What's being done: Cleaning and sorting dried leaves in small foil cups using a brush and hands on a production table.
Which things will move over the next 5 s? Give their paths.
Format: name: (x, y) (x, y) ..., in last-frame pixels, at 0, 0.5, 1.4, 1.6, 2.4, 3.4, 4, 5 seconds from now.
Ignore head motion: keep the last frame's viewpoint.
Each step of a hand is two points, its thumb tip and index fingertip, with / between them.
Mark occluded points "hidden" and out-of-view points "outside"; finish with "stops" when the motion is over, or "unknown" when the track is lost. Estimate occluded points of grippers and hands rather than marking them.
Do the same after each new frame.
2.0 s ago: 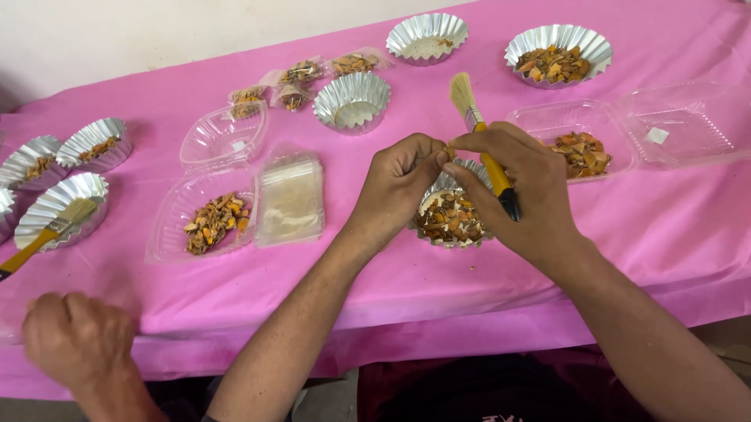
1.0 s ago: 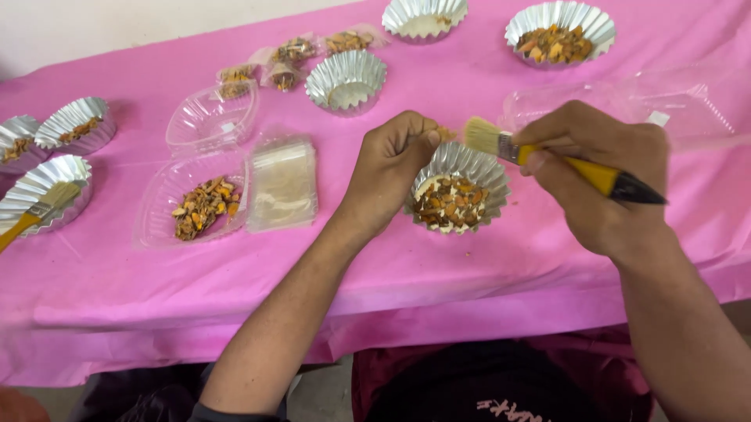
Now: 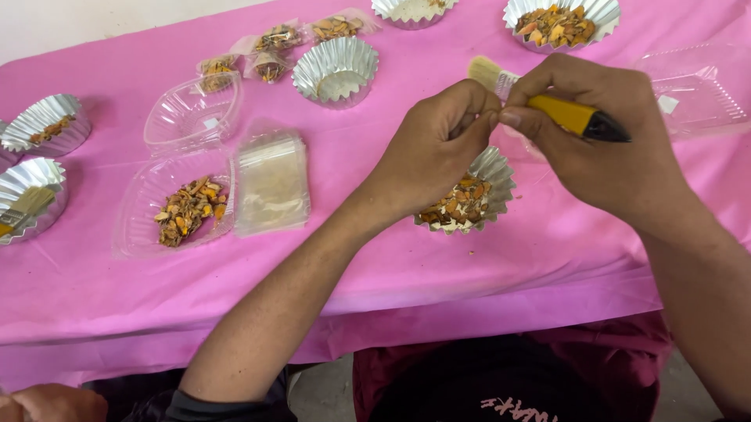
yellow-handled paintbrush: (547, 103) (631, 93) (551, 190) (580, 180) (561, 155) (522, 137) (529, 131) (512, 171)
small dried leaf piece: hidden hidden hidden (445, 144) (440, 139) (462, 135) (448, 133) hidden
left hand: (494, 113)/(491, 135) (432, 201)/(433, 203) (449, 146)/(457, 156) (442, 143)/(444, 158) (437, 137)/(439, 148) (458, 142)/(475, 121) (440, 134)/(452, 120) (417, 135)/(430, 137)
right hand: (500, 113)/(508, 114) (598, 105)/(610, 94) (528, 193)/(522, 166) (561, 173)/(559, 150) (541, 152)/(526, 152) (475, 134)/(471, 138) (506, 114)/(489, 119) (497, 167)/(478, 154)

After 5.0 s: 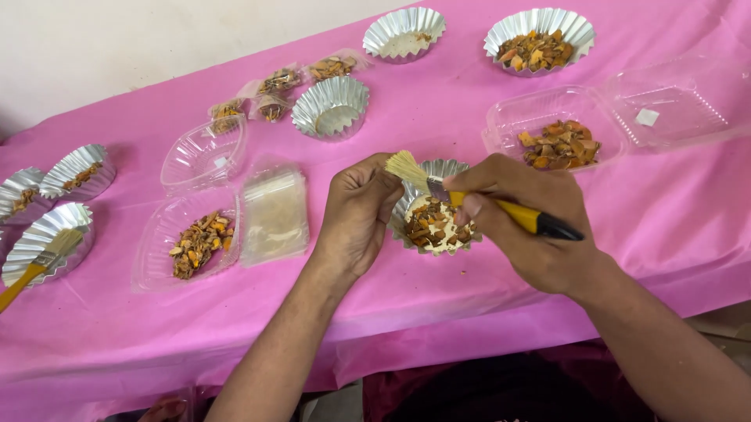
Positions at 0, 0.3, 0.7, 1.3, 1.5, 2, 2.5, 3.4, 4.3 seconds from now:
yellow-handled paintbrush: (481, 203) (544, 165) (570, 178) (696, 134) (686, 145) (640, 171) (644, 184) (507, 195) (492, 162)
left hand: (400, 170)/(411, 172) (417, 175)/(422, 190) (423, 234)/(427, 239) (476, 156)/(480, 167) (549, 129)/(526, 135) (438, 237)/(408, 229) (448, 175)/(434, 198) (429, 138)/(436, 157) (441, 157)/(454, 168)
right hand: (468, 199)/(449, 188) (525, 152)/(512, 140) (547, 165)/(540, 155) (717, 136)/(703, 121) (709, 143)/(693, 134) (643, 163)/(643, 158) (651, 175)/(667, 161) (493, 190)/(484, 183) (465, 151)/(461, 153)

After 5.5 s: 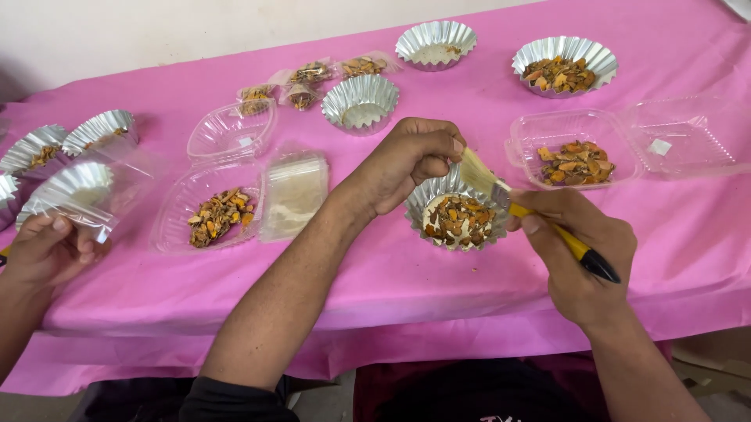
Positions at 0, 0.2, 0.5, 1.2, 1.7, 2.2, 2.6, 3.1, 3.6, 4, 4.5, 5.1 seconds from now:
yellow-handled paintbrush: (535, 219) (557, 219) (551, 212) (639, 121) (618, 174) (612, 179) (608, 186) (566, 207) (584, 210) (565, 214) (520, 146) (546, 145)
small dried leaf piece: (462, 150) (466, 154) (499, 147) (578, 129) hidden hidden hidden hidden hidden hidden hidden hidden
left hand: (463, 147)/(465, 155) (463, 155)/(463, 161) (464, 152)/(466, 164) (467, 180)/(468, 186) (450, 182)/(446, 195) (456, 213)/(455, 208) (471, 180)/(481, 190) (475, 160)/(480, 160) (470, 160)/(475, 158) (471, 161)/(476, 155) (471, 158)/(475, 160) (471, 151)/(466, 165)
right hand: (531, 216)/(518, 198) (555, 220)/(553, 193) (544, 212)/(538, 186) (581, 125)/(591, 125) (586, 189)/(569, 178) (586, 194)/(566, 183) (594, 193)/(573, 183) (576, 199)/(559, 182) (599, 200)/(572, 186) (572, 206)/(546, 198) (479, 170)/(481, 155) (533, 138)/(532, 121)

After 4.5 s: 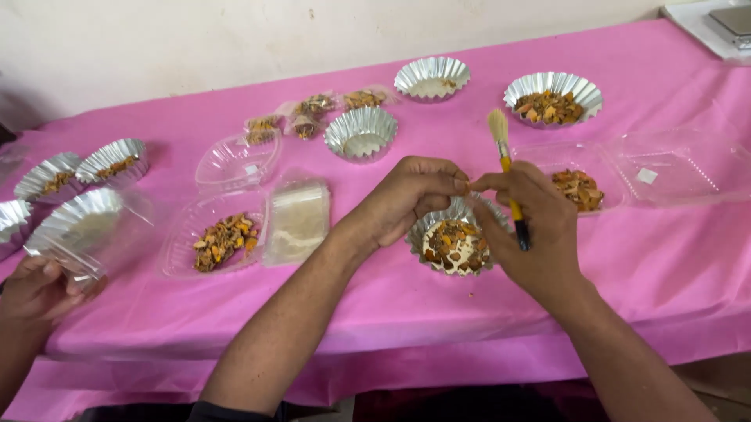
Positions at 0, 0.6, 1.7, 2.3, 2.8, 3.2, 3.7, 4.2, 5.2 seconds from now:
yellow-handled paintbrush: (508, 179) (533, 178) (510, 181) (614, 170) (562, 207) (577, 230) (545, 239) (553, 241) (551, 193)
left hand: (464, 188)/(468, 191) (464, 182)/(459, 195) (474, 180)/(470, 192) (434, 240)/(435, 249) (460, 217)/(468, 230) (462, 188)/(465, 204) (475, 179)/(463, 194) (468, 176)/(455, 193) (473, 180)/(470, 194)
right hand: (471, 201)/(473, 187) (521, 172)/(519, 156) (475, 184)/(478, 190) (587, 170)/(591, 181) (541, 206)/(536, 204) (573, 238)/(578, 214) (542, 258)/(531, 236) (556, 253)/(545, 238) (543, 192)/(533, 185)

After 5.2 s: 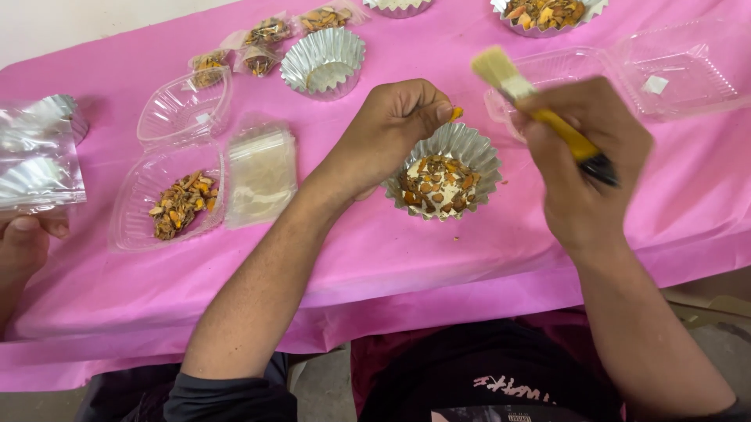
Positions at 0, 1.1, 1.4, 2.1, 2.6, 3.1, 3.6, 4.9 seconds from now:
yellow-handled paintbrush: (544, 116) (486, 107) (488, 108) (596, 137) (486, 104) (628, 65) (600, 125) (587, 146)
left hand: (450, 108)/(448, 126) (450, 109)/(467, 126) (447, 117)/(467, 133) (445, 99)/(455, 115) (453, 110)/(466, 125) (445, 161)/(426, 168) (446, 170)/(433, 189) (454, 174)/(445, 187)
right hand: (534, 116)/(523, 108) (458, 115)/(460, 101) (463, 129)/(460, 101) (575, 143)/(602, 99) (467, 119)/(453, 96) (610, 77)/(602, 67) (582, 136)/(576, 120) (573, 151)/(567, 133)

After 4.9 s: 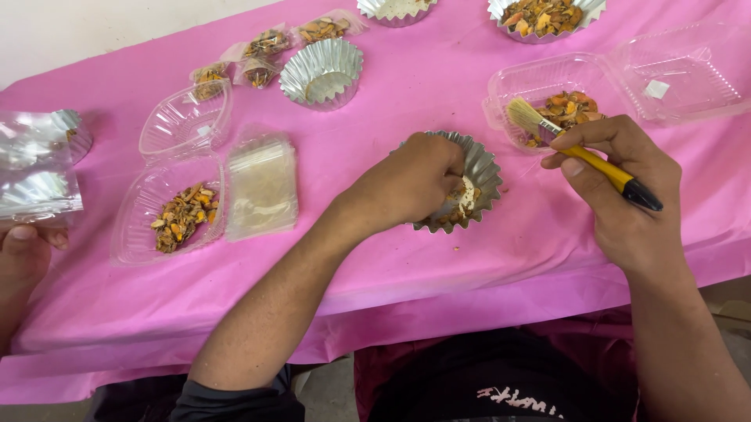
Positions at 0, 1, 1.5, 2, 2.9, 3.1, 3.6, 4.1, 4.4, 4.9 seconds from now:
yellow-handled paintbrush: (583, 155) (492, 103) (489, 105) (546, 164) (554, 154) (533, 107) (517, 115) (538, 111) (565, 158) (535, 172)
small dried leaf piece: hidden (455, 137) (452, 142) (428, 96) (433, 93) (472, 120) (466, 109) (444, 119) (437, 112) (431, 112)
left hand: (451, 184)/(442, 198) (456, 147)/(457, 155) (448, 139)/(443, 151) (421, 102)/(424, 108) (423, 103)/(428, 113) (446, 147)/(452, 152) (444, 104)/(444, 115) (434, 118)/(434, 131) (428, 107)/(419, 129) (426, 109)/(421, 129)
right hand: (569, 160)/(563, 142) (461, 123)/(463, 132) (457, 126)/(457, 128) (546, 135)/(517, 159) (547, 119)/(518, 141) (511, 88)/(481, 110) (477, 109)/(472, 122) (521, 102)/(504, 108) (542, 153)/(536, 127) (512, 162)/(503, 148)

